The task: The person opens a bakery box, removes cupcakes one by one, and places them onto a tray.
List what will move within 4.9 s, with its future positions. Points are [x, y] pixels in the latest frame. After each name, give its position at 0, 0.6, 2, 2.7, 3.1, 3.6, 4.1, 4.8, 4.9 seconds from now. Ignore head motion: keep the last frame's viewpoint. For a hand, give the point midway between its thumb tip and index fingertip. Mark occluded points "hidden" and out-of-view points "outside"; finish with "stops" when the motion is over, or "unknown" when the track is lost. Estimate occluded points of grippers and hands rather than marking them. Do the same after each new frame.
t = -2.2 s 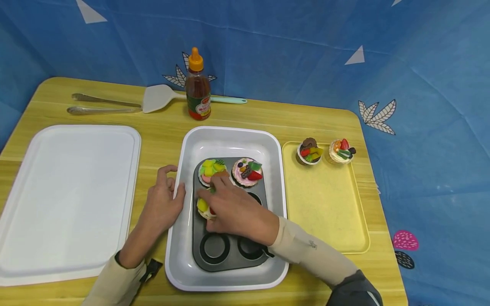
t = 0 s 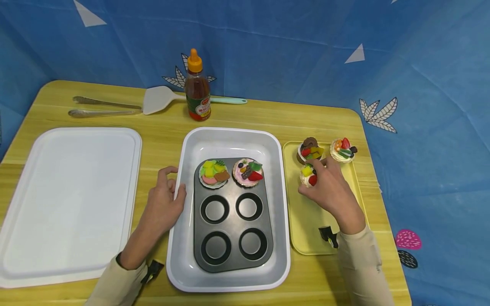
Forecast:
right hand: [307, 173] [310, 178] [307, 179] [315, 177] [304, 170] [268, 170] [249, 167] [239, 169] [239, 169]

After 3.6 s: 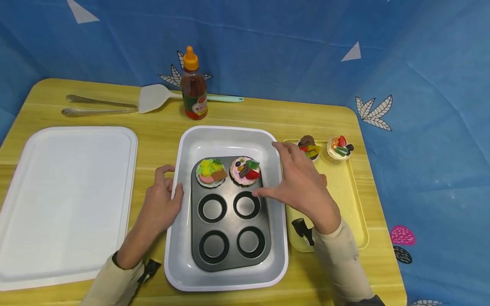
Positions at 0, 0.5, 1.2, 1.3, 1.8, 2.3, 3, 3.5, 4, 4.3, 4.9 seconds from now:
pink frosted cupcake with berries: [245, 171] [245, 171] [245, 172] [245, 172] [244, 172] [245, 173] [244, 172] [245, 171] [247, 168] [250, 164] [271, 157]
right hand: [266, 168] [246, 166] [237, 167] [237, 168] [237, 171] [238, 171] [239, 172] [240, 171] [241, 166] [246, 163] [268, 156]

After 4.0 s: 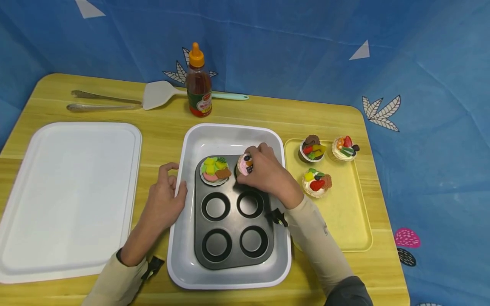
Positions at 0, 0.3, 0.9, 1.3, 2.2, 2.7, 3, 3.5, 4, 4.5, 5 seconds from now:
pink frosted cupcake with berries: [251, 167] [255, 163] [276, 156] [310, 157] [359, 167] [357, 172] [354, 173] [351, 174] stops
right hand: [245, 165] [250, 162] [272, 155] [304, 153] [351, 163] [350, 170] [348, 170] [345, 171] [345, 172] [344, 171] [349, 170]

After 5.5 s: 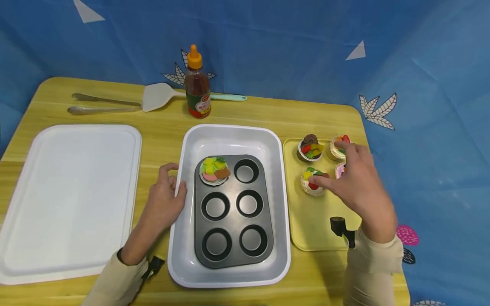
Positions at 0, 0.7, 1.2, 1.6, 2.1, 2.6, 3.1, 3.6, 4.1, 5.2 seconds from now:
green cupcake with yellow and pink toppings: [214, 171] [214, 171] [214, 171] [214, 172] [214, 172] [214, 172] [213, 171] [213, 170] [216, 163] [299, 173]
right hand: [325, 160] [238, 155] [209, 170] [207, 176] [208, 173] [208, 173] [208, 173] [208, 173] [212, 166] [294, 171]

